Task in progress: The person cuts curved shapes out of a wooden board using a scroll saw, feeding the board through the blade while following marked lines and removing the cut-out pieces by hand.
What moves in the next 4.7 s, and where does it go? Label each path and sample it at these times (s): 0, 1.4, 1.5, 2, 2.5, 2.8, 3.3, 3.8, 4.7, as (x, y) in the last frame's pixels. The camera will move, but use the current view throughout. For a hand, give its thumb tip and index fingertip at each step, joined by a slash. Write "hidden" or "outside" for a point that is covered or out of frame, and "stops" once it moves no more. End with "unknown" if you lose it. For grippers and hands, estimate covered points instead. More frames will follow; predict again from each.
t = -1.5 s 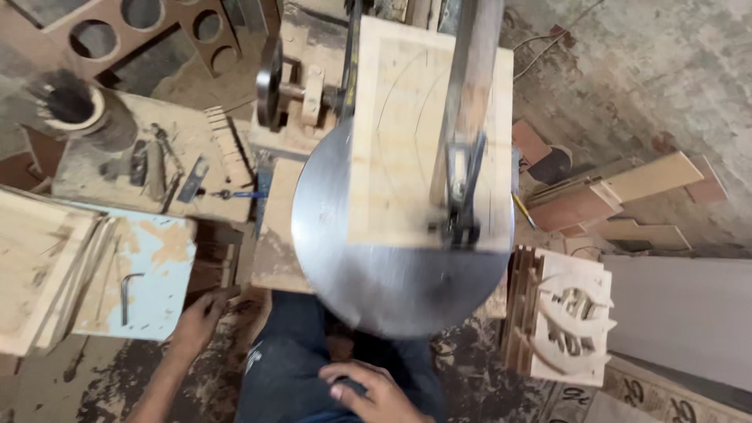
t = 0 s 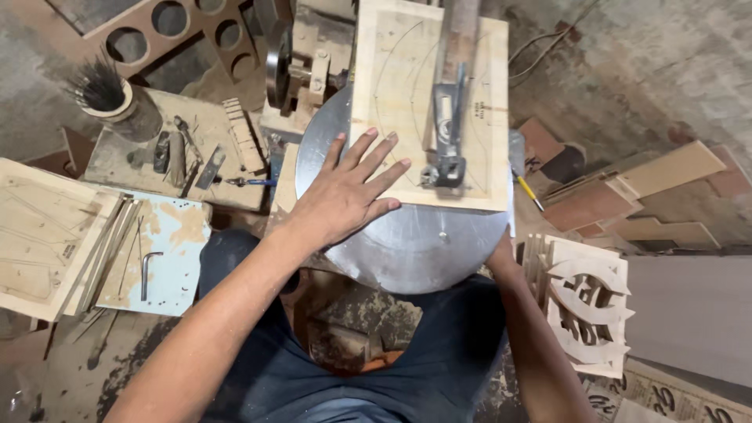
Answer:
plywood board with curved outlines: (430, 106) (343, 168) (329, 194) (329, 232) (328, 236) (330, 239) (333, 233) (335, 235) (334, 229)
left hand: (399, 209)/(407, 164) (316, 85)/(299, 52) (294, 107)/(276, 74) (270, 202)/(240, 178) (265, 210)/(237, 188) (267, 222)/(232, 216) (272, 211)/(242, 205) (270, 222)/(236, 225) (270, 215)/(232, 223)
right hand: (467, 237)/(474, 215) (440, 216)/(449, 185) (447, 213)/(446, 180) (451, 204)/(448, 195) (442, 213)/(446, 183) (448, 217)/(448, 190) (451, 208)/(451, 186) (451, 204)/(451, 185) (448, 200)/(449, 179)

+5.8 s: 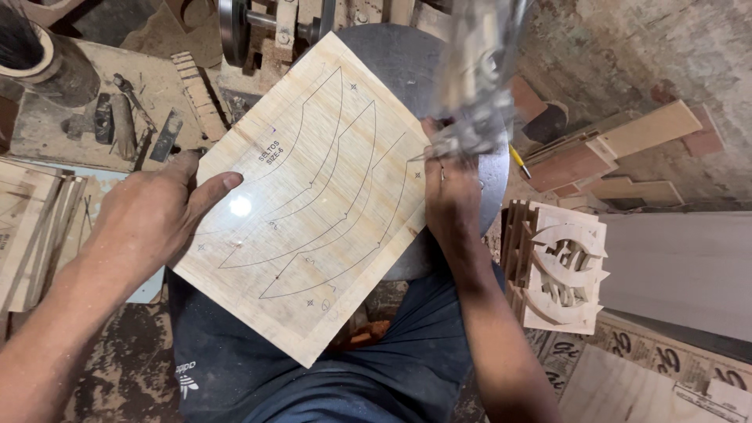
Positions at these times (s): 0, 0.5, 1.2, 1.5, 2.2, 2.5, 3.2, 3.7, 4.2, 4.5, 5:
plywood board with curved outlines: (311, 200) (314, 201) (315, 197) (317, 196) (317, 192) (318, 190) (316, 184) (318, 183) (320, 174) stops
left hand: (235, 188)/(194, 195) (236, 191)/(197, 197) (235, 192)/(193, 201) (238, 195)/(201, 209) (235, 192)/(203, 218) (236, 189)/(208, 212) (236, 183)/(205, 215) (233, 193)/(234, 179) (231, 189)/(235, 178) (232, 191)/(235, 182) (233, 195)/(235, 190)
right hand: (431, 156)/(431, 126) (431, 157)/(467, 118) (433, 153)/(457, 119) (435, 143)/(434, 139) (446, 125)/(454, 102) (447, 134)/(466, 98) (452, 120)/(460, 96) (426, 154)/(465, 102) (424, 149)/(440, 122) (424, 151)/(457, 124) (430, 156)/(450, 119)

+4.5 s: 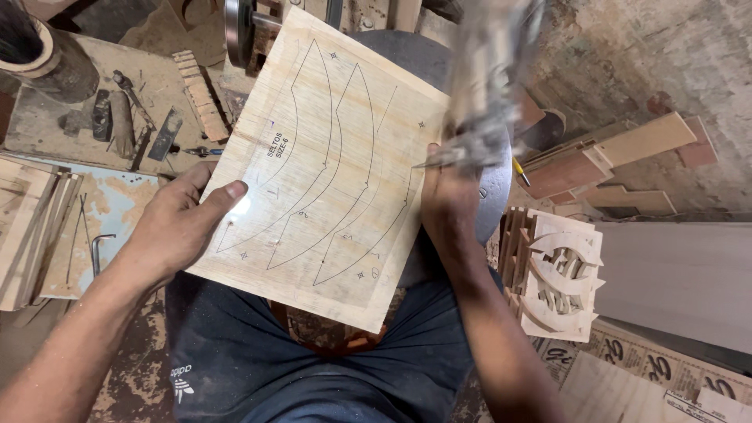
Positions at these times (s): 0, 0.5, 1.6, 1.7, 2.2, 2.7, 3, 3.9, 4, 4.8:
plywood board with curved outlines: (328, 174) (325, 169) (326, 165) (328, 165) (329, 160) (326, 155) (327, 142) (336, 127) (335, 125) (328, 217)
left hand: (241, 187)/(242, 178) (241, 191)/(241, 186) (241, 188)/(246, 179) (242, 189)/(247, 180) (240, 187)/(244, 181) (238, 181)/(242, 176) (240, 157)/(236, 152) (250, 111)/(248, 107) (249, 117)/(249, 106) (313, 310)/(323, 306)
right hand: (432, 152)/(467, 126) (436, 157)/(458, 121) (437, 141)/(471, 99) (437, 137)/(471, 97) (436, 139)/(465, 106) (433, 127)/(451, 97) (431, 142)/(461, 97) (418, 171)/(431, 152) (413, 190)/(436, 157) (429, 183)/(426, 169)

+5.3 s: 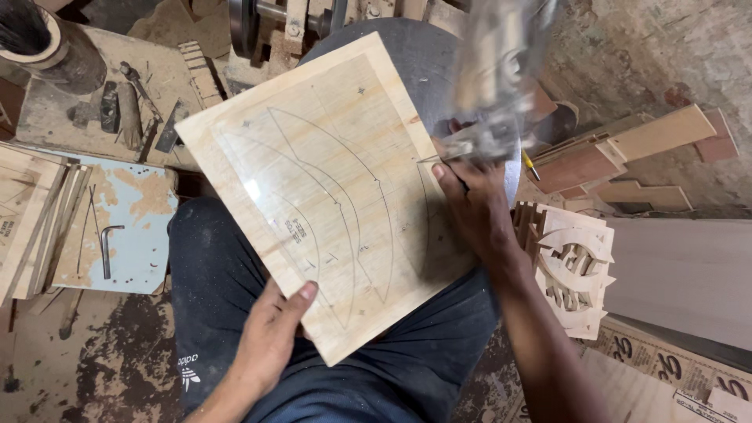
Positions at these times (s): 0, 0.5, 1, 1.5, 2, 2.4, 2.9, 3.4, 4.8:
plywood board with curved outlines: (336, 200) (332, 165) (332, 157) (329, 154) (329, 153) (332, 152) (328, 147) (325, 141) (320, 132)
left hand: (308, 291)/(311, 280) (272, 200)/(272, 177) (271, 192)/(272, 170) (269, 188)/(272, 169) (271, 192)/(273, 173) (269, 188)/(276, 172) (269, 186)/(273, 170) stops
right hand: (441, 171)/(437, 149) (430, 206)/(438, 187) (429, 213)/(437, 176) (428, 212)/(435, 177) (431, 202)/(437, 166) (431, 195)/(430, 173) (435, 191)/(435, 156) (436, 188)/(438, 172) (445, 162)/(437, 137)

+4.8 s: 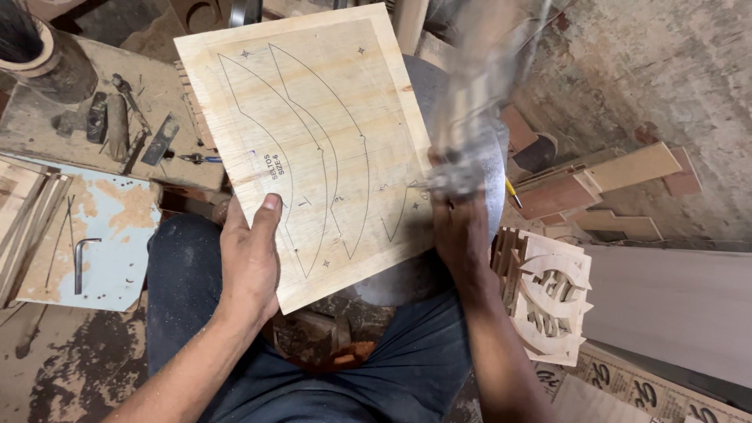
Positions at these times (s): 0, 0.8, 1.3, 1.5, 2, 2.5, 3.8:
plywood board with curved outlines: (322, 150) (313, 142) (312, 139) (314, 138) (311, 134) (315, 132) (303, 124)
left hand: (273, 200)/(272, 180) (271, 198)/(258, 177) (279, 197)/(241, 171) (323, 271)/(310, 198) (324, 320)/(353, 239) (335, 317)/(358, 237) (344, 309)/(358, 227)
right hand: (441, 185)/(434, 160) (444, 173)/(438, 163) (434, 162)/(439, 147) (430, 169)/(445, 140) (435, 164)/(445, 139) (456, 155)/(467, 128) (445, 124)/(456, 94)

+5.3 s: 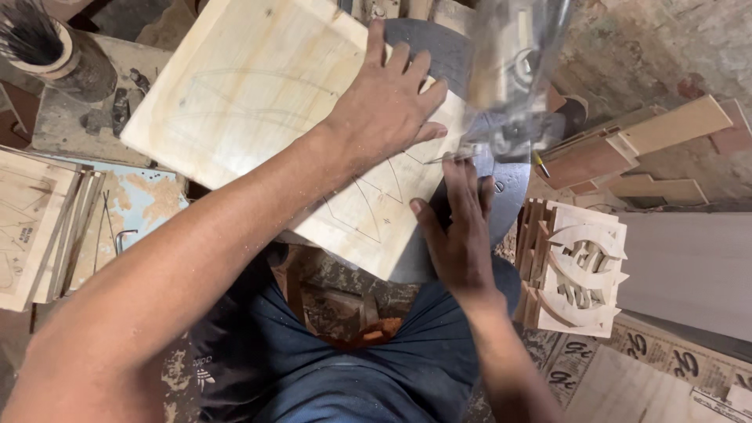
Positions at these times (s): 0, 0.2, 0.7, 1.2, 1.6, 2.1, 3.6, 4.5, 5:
plywood board with curved outlines: (300, 123) (298, 145) (368, 265) (407, 254) (418, 254) (426, 255) (418, 247) (419, 248) (423, 243)
left hand: (442, 134)/(441, 82) (441, 135)/(461, 96) (412, 155)/(405, 108) (403, 168)/(396, 121) (402, 168)/(391, 119) (406, 171)/(404, 133) (408, 162)/(401, 117) (399, 185)/(351, 107) (350, 168)/(298, 106)
right hand: (414, 205)/(444, 161) (420, 207)/(435, 165) (467, 174)/(484, 140) (472, 168)/(475, 150) (482, 165)/(476, 160) (478, 158)/(473, 140) (486, 153)/(478, 134) (519, 304)/(513, 270) (495, 298)/(475, 293)

